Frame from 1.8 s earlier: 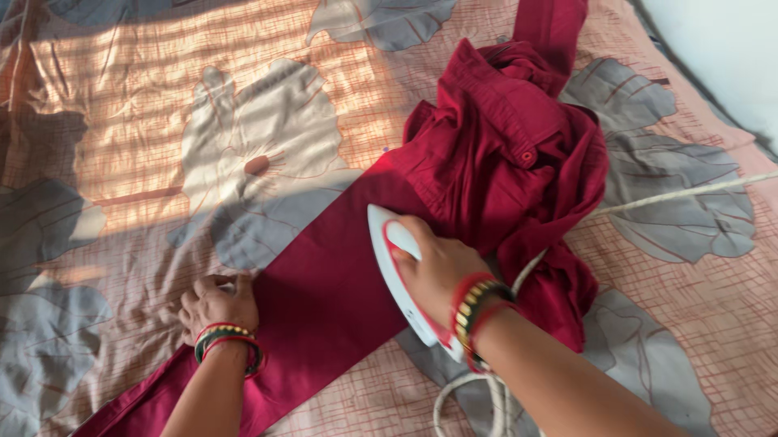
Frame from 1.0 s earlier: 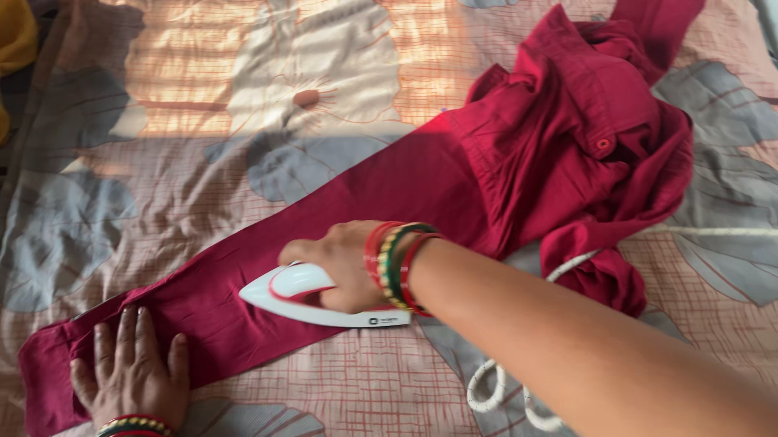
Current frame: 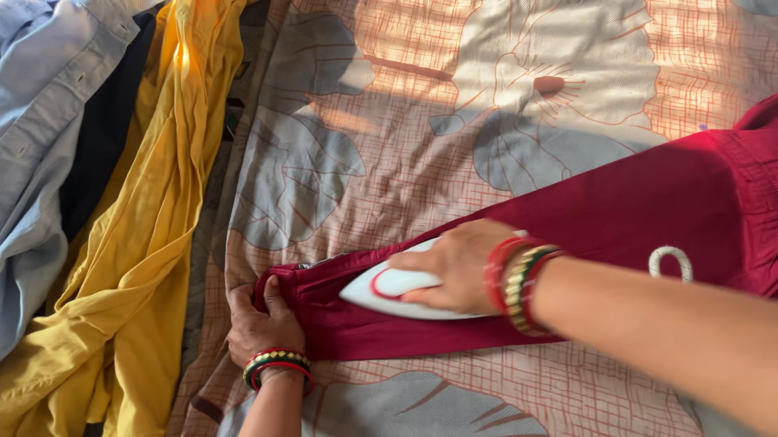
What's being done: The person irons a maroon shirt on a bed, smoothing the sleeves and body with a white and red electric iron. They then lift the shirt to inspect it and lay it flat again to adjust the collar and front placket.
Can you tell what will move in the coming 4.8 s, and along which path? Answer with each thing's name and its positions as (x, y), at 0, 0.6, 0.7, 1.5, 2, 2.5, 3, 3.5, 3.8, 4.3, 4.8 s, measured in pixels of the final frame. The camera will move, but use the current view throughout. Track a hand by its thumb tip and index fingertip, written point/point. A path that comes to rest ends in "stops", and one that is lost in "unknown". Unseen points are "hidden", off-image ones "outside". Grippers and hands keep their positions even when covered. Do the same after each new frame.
white and red electric iron: (413, 289) (382, 299) (419, 291) (491, 279) (385, 309) (429, 299) (519, 285) (429, 317) (526, 288) (470, 327) (369, 331)
maroon button-up shirt: (656, 206) (627, 218) (645, 214) (648, 201) (635, 234) (624, 219) (504, 302) (618, 220) (585, 209) (603, 218) (588, 230)
left hand: (274, 277)/(257, 290) (275, 283)/(257, 296) (275, 287)/(255, 300) (259, 291)/(247, 310) (257, 290)/(243, 307) (254, 289)/(249, 299) (264, 285)/(252, 294) (267, 289)/(256, 303) stops
right hand: (404, 300)/(397, 265) (378, 318)/(365, 284) (411, 300)/(399, 267) (486, 278)/(469, 248) (371, 315)/(365, 281) (422, 310)/(406, 269) (510, 288)/(479, 252) (417, 321)/(403, 282) (524, 299)/(492, 255) (477, 344)/(447, 302) (371, 351)/(358, 305)

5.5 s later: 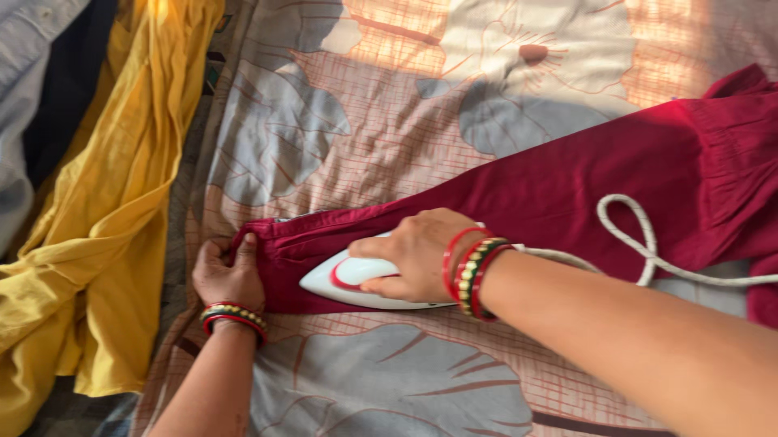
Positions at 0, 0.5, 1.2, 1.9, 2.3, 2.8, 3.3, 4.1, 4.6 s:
white and red electric iron: (371, 277) (541, 262) (571, 224) outside outside outside outside outside outside
maroon button-up shirt: (620, 188) (644, 164) (675, 168) (713, 158) stops
left hand: (250, 233)/(241, 243) (248, 233)/(239, 246) (244, 220)/(232, 233) (461, 238)/(447, 188) (579, 243)/(559, 190) outside outside outside outside
right hand: (364, 289)/(355, 256) (527, 282)/(484, 252) (509, 219)/(498, 184) (626, 213)/(636, 204) outside outside outside outside outside

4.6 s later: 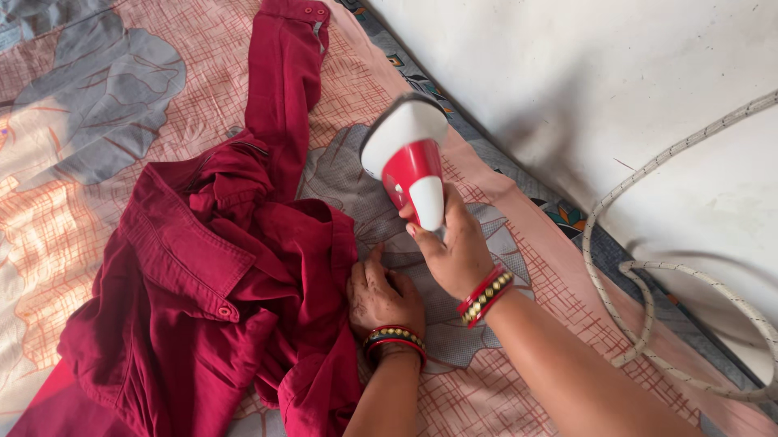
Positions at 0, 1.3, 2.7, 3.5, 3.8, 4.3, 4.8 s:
maroon button-up shirt: (213, 297) (213, 297) outside hidden hidden hidden hidden
left hand: (391, 275)/(380, 246) outside/(189, 436) unknown
right hand: (409, 227)/(417, 202) (245, 362)/(262, 319) unknown

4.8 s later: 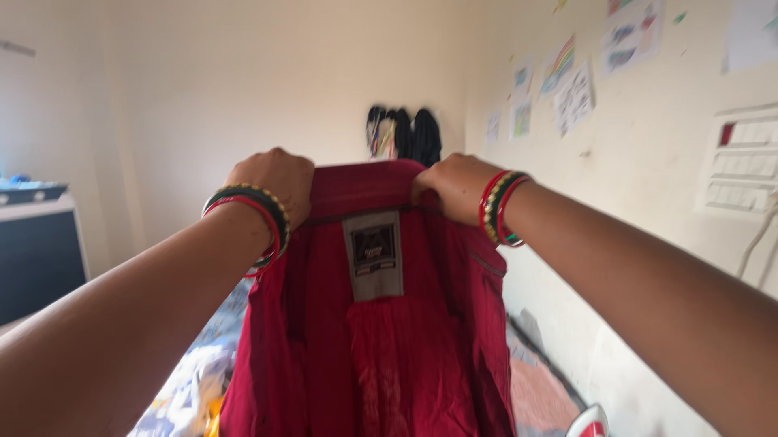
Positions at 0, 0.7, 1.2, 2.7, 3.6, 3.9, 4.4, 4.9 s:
maroon button-up shirt: (383, 328) (392, 325) (391, 309) (399, 286) (399, 291) (412, 290) (432, 289) (444, 270)
left hand: (287, 191)/(292, 192) (309, 193)/(306, 192) (353, 151)/(347, 147) (348, 274)/(339, 265) (297, 278)/(288, 267) (300, 298)/(290, 289) (292, 259)/(292, 255) (263, 190)/(266, 186)
right hand: (443, 199)/(416, 202) (444, 181)/(436, 186) (410, 148)/(411, 153) (406, 98)/(422, 123) (450, 110)/(473, 135) (439, 132)/(469, 154) (500, 131)/(516, 149) (501, 167)/(522, 175)

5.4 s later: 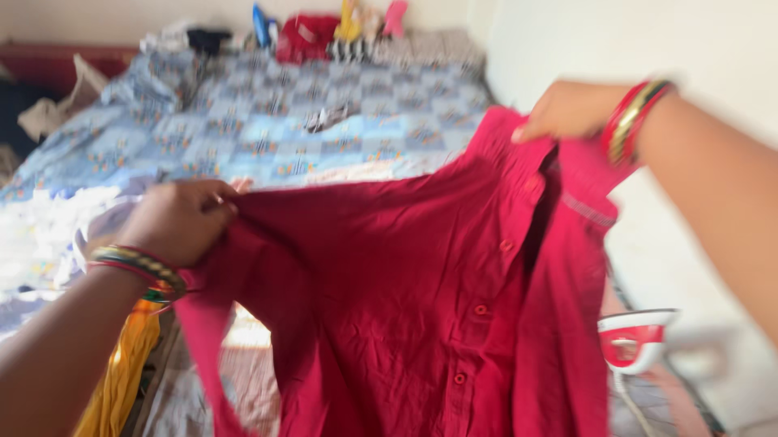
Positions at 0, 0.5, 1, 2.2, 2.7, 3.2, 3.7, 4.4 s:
maroon button-up shirt: (438, 310) (391, 317) (383, 307) (383, 298) (392, 319) (398, 327) (407, 321) (431, 309)
left hand: (231, 209)/(231, 198) (271, 264)/(263, 264) (258, 313)/(228, 302) (221, 314)/(215, 288) (403, 336)/(392, 309) (487, 330)/(475, 302) (467, 310)/(460, 294) (519, 322)/(499, 302)
right hand: (514, 139)/(542, 138) (442, 218)/(459, 218) (362, 276)/(363, 259) (269, 270)/(277, 247) (457, 302)/(473, 282) (499, 331)/(503, 325) (514, 365)/(525, 340) (608, 210)/(606, 200)

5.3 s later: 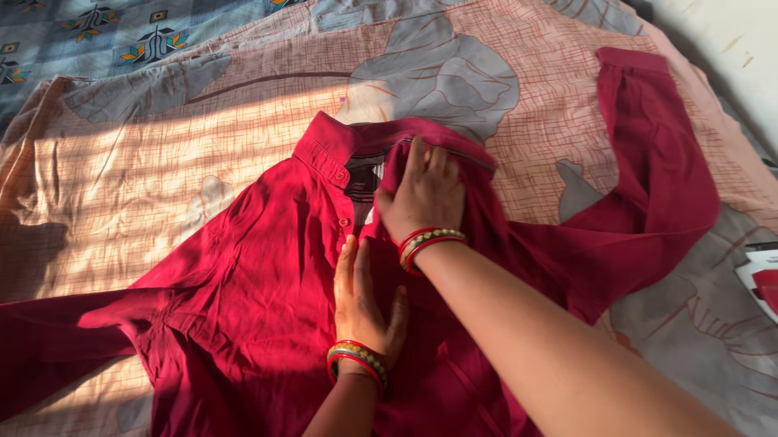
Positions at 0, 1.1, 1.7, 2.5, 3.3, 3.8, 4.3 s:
maroon button-up shirt: (353, 316) (395, 286) (383, 291) (382, 294) (379, 301) (377, 313) (383, 359)
left hand: (398, 289)/(359, 239) (347, 191)/(332, 166) (378, 200)/(348, 161) (371, 201)/(352, 165) (355, 209)/(335, 163) (360, 207)/(342, 181) (421, 322)/(363, 274)
right hand: (373, 192)/(415, 140) (416, 167)/(435, 137) (336, 154)/(339, 137) (352, 124)/(355, 121) (389, 213)/(397, 197) (358, 271)/(372, 231) outside/(496, 369)

